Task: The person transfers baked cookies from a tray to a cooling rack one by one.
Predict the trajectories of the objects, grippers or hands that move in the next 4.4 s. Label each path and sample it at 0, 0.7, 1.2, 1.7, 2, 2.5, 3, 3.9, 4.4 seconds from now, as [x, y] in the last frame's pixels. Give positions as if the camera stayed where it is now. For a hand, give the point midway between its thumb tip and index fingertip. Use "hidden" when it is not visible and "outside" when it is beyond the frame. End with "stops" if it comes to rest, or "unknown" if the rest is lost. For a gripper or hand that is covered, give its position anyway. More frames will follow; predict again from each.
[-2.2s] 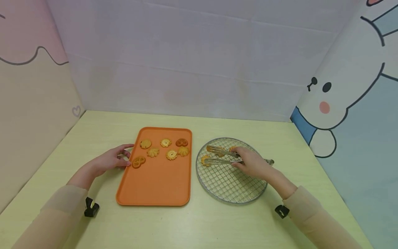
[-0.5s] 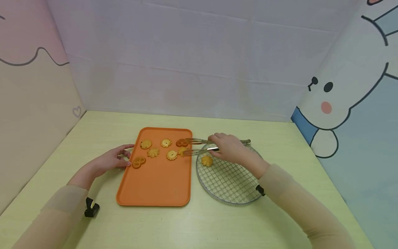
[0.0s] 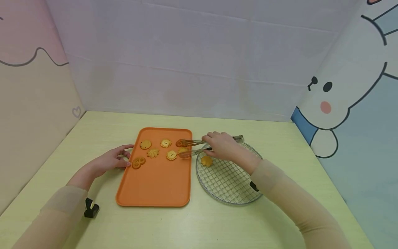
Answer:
metal tongs: [210, 145] [208, 146] [207, 147] [209, 146] [212, 144] [224, 140] [240, 142] [250, 157] [249, 161]
golden swirl cookie: [183, 151] [183, 151] [183, 151] [183, 149] [184, 146] [192, 142] [207, 141] [218, 152] [219, 160]
right hand: [202, 146] [201, 148] [200, 149] [201, 148] [205, 146] [216, 141] [232, 143] [242, 157] [242, 161]

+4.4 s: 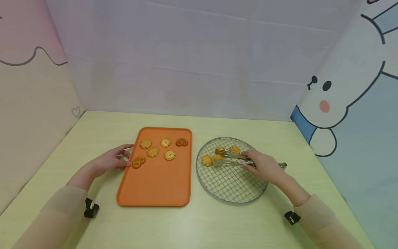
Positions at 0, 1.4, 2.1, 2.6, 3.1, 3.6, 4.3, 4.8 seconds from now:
metal tongs: [248, 160] [248, 158] [237, 148] [226, 141] [218, 137] [211, 137] [206, 137] [206, 137]
right hand: [240, 160] [240, 157] [229, 148] [219, 142] [210, 139] [204, 138] [200, 137] [199, 139]

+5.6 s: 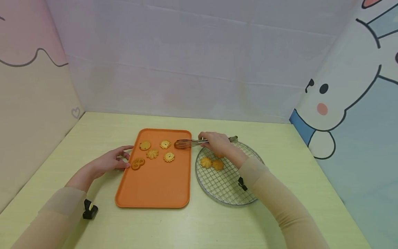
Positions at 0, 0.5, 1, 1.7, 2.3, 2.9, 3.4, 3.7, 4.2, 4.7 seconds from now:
metal tongs: [205, 141] [204, 139] [207, 140] [222, 137] [239, 137] [260, 142] [271, 151] [272, 157] [266, 165] [263, 167]
brown pretzel cookie: [179, 144] [177, 141] [177, 142] [189, 140] [200, 138] [222, 138] [234, 145] [236, 151] [232, 161] [231, 165]
right hand: [198, 143] [197, 141] [200, 141] [214, 139] [231, 139] [252, 144] [262, 152] [263, 157] [258, 166] [255, 169]

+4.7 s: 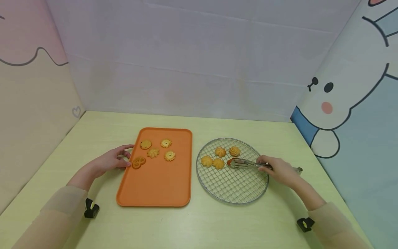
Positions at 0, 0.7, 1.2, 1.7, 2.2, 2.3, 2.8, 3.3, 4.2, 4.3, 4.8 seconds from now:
metal tongs: [264, 165] [264, 165] [262, 164] [261, 162] [252, 155] [250, 153] [235, 149] [218, 149] [196, 151] stops
right hand: [257, 167] [256, 166] [255, 164] [253, 163] [244, 155] [242, 153] [227, 149] [210, 149] [190, 152] stops

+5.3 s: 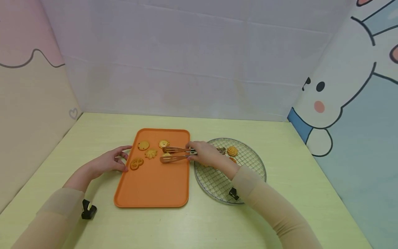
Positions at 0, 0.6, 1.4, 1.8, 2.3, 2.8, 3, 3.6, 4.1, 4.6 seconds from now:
metal tongs: [192, 153] [192, 153] [199, 151] [207, 146] [223, 143] [241, 142] [247, 144] [265, 150] [272, 158] [273, 159]
pale scalloped ring cookie: [167, 156] [166, 157] [171, 157] [177, 151] [191, 146] [206, 142] [212, 144] [230, 146] [241, 152] [242, 156]
right hand: [185, 154] [185, 155] [191, 153] [200, 148] [216, 144] [233, 144] [240, 145] [257, 151] [264, 158] [265, 160]

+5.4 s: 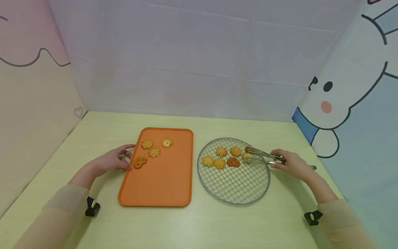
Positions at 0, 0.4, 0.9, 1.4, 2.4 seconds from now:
metal tongs: [277, 160] [278, 159] [277, 155] [271, 148] [243, 129]
right hand: [270, 160] [271, 159] [268, 155] [262, 148] [234, 128]

